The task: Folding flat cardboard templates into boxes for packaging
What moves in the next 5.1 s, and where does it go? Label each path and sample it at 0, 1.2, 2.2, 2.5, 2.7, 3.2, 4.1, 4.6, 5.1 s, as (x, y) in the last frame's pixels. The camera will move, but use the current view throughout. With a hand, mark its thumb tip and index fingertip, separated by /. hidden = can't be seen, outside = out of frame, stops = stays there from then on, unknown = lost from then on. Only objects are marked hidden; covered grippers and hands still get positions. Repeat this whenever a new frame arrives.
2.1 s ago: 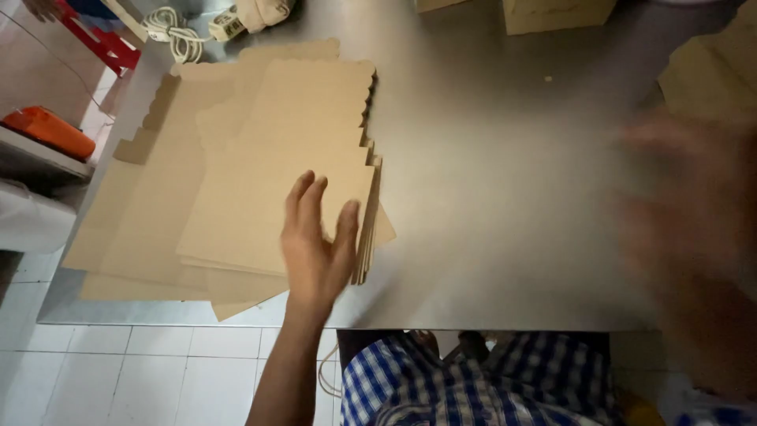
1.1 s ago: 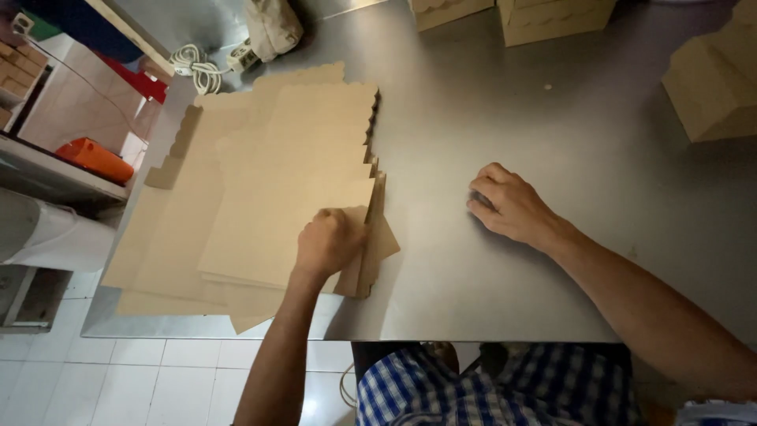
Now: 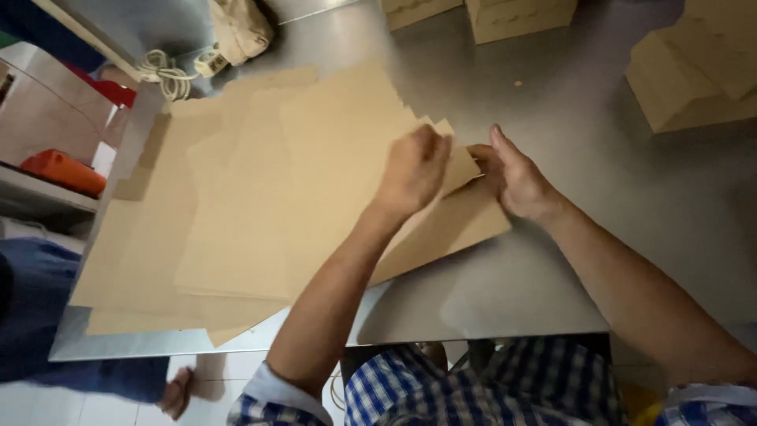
scalloped brown cardboard template: (444, 227) (432, 219) (429, 174) (443, 170) (446, 158) (461, 127) (476, 158) (461, 172) (440, 175)
scalloped brown cardboard template: (361, 172) (337, 181) (203, 206) (237, 244) stops
left hand: (447, 139)/(437, 148) (395, 198)/(386, 188) (238, 267)/(249, 248) (416, 288)/(383, 242) (432, 264)/(434, 259) (510, 216)/(513, 204) (386, 196)/(384, 201) (418, 229)/(428, 229) (419, 227)/(422, 226)
right hand: (484, 124)/(441, 157) (440, 202)/(433, 189) (543, 161)/(542, 157) (559, 148)/(534, 138) (558, 127)/(552, 111) (575, 147)/(548, 112) (590, 104)/(583, 101) (530, 105)/(519, 79) (461, 153)/(489, 115)

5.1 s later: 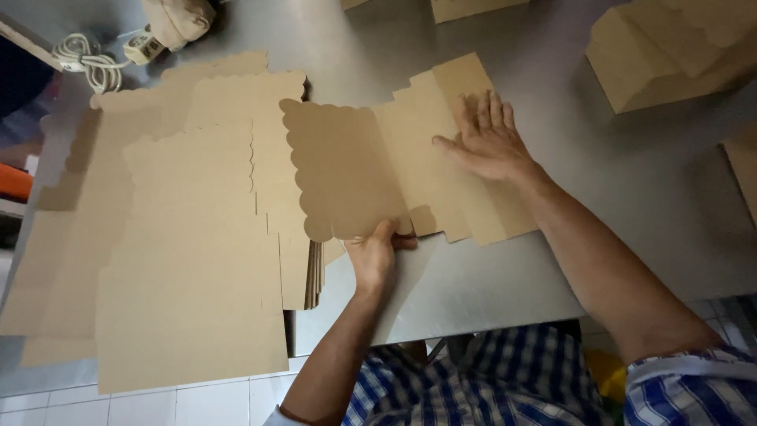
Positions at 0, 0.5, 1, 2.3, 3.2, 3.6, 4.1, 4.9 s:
scalloped brown cardboard template: (414, 166) (437, 161) (407, 159) (485, 143) (479, 174) (493, 170) (495, 170) (478, 173)
left hand: (394, 222)/(398, 220) (369, 203)/(371, 198) (310, 193)/(325, 178) (413, 112)/(416, 108) (358, 124)/(430, 125) (452, 142)/(429, 119) (487, 178)/(439, 138) (339, 152)/(336, 122)
right hand: (435, 141)/(462, 98) (530, 115)/(536, 58) (458, 190)/(451, 147) (453, 197)/(425, 131) (438, 181)/(416, 155) (462, 135)/(441, 114) (526, 80)/(514, 78) (395, 219)/(379, 192)

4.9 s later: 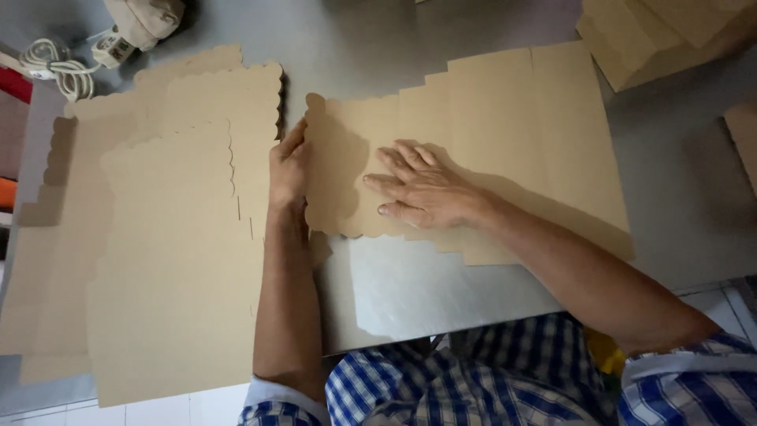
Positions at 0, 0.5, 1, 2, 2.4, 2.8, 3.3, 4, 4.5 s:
scalloped brown cardboard template: (467, 160) (469, 161) (472, 162) (464, 159) (462, 160) (464, 158) (444, 162) (411, 195) (398, 203)
left hand: (320, 147)/(315, 114) (325, 142)/(320, 116) (382, 146)/(336, 123) (305, 193)/(305, 158) (307, 183)/(301, 153) (367, 173)/(333, 147) (289, 169)/(298, 134) (411, 168)/(380, 118) (429, 203)/(397, 146)
right hand: (382, 213)/(366, 185) (383, 216)/(368, 186) (380, 219)/(371, 191) (385, 219)/(366, 183) (385, 221)/(366, 184) (384, 221)/(366, 184) (437, 133)/(421, 105) (470, 130)/(478, 122) (407, 227)/(411, 188)

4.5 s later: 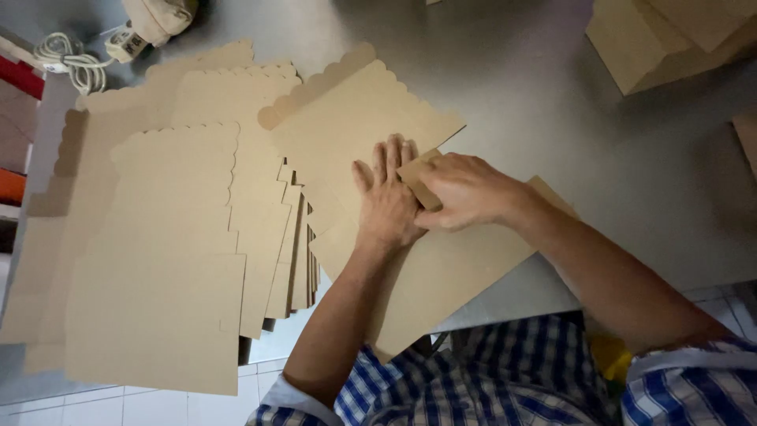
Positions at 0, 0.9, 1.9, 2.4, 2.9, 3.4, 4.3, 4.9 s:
scalloped brown cardboard template: (408, 201) (407, 204) (447, 227) (449, 228) (449, 230) (447, 229) stops
left hand: (439, 202)/(408, 144) (476, 164)/(410, 128) (461, 159)/(435, 129) (439, 144)/(409, 122) (436, 146)/(417, 123) (496, 186)/(508, 155) (482, 180)/(449, 140) (484, 182)/(441, 142)
right hand: (418, 225)/(421, 186) (523, 230)/(520, 229) (512, 132)/(511, 138) (495, 134)/(503, 130) (497, 127)/(497, 141) (501, 126)/(508, 143) (490, 117)/(493, 149) (494, 105)/(466, 129)

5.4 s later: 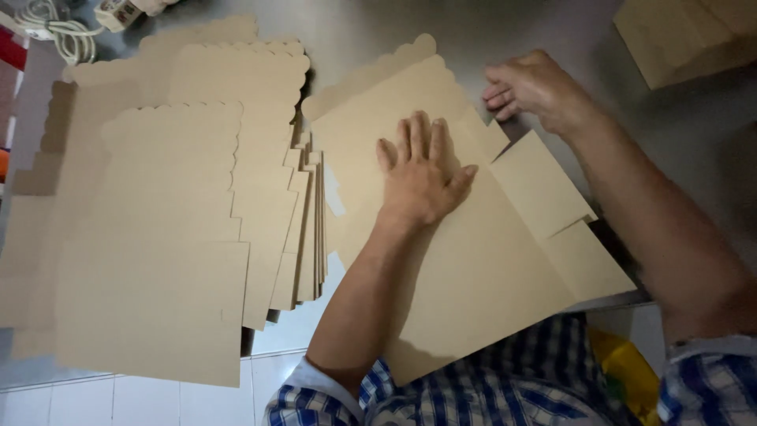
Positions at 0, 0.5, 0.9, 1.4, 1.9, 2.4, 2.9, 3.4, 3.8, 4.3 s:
scalloped brown cardboard template: (452, 219) (454, 221) (451, 216) (460, 219) (458, 217) (460, 217) (457, 212) (462, 204) (462, 214) (461, 218)
left hand: (472, 166)/(439, 121) (480, 157)/(430, 113) (431, 139)/(414, 116) (464, 127)/(414, 79) (470, 130)/(416, 70) (457, 126)/(420, 72) (401, 72)/(420, 70) (393, 45)/(376, 28) (425, 87)/(393, 63) (429, 91)/(396, 67)
right hand: (486, 72)/(484, 91) (473, 71)/(477, 88) (462, 87)/(471, 93) (456, 79)/(462, 91) (450, 83)/(476, 91) (440, 103)/(454, 110) (455, 83)/(445, 82) (476, 26)/(431, 44) (458, 45)/(425, 50) (449, 60)/(424, 51)

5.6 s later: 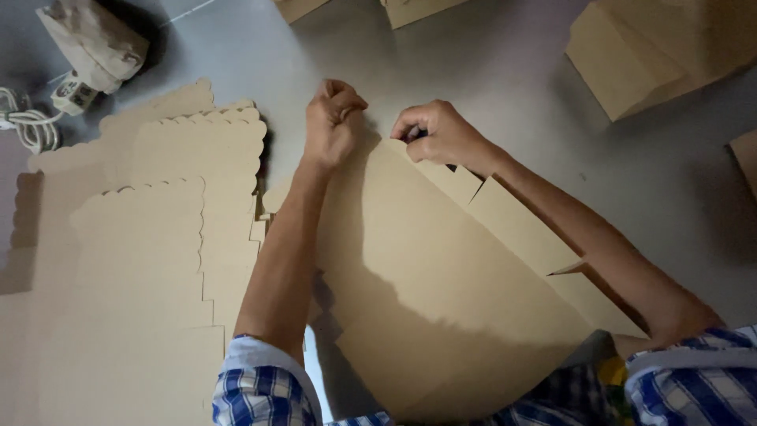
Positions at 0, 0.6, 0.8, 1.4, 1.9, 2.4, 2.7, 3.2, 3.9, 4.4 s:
scalloped brown cardboard template: (438, 272) (445, 266) (428, 220) (386, 230) (431, 257) (398, 207) (401, 206) (395, 203) stops
left hand: (351, 108)/(364, 108) (325, 178)/(301, 145) (309, 224)/(281, 209) (269, 160)/(260, 164) (541, 382)/(548, 272) (434, 318)/(435, 265) (488, 258)/(436, 193) (490, 254)/(455, 199) (494, 258)/(457, 200) (501, 255)/(447, 192)
right hand: (417, 160)/(395, 146) (415, 138)/(407, 132) (442, 83)/(447, 74) (685, 19)/(648, 55) (524, 81)/(487, 146) (486, 173)/(485, 168) (480, 179)/(479, 175) (486, 180)/(478, 181) (475, 192)/(471, 188) (486, 194)/(473, 194)

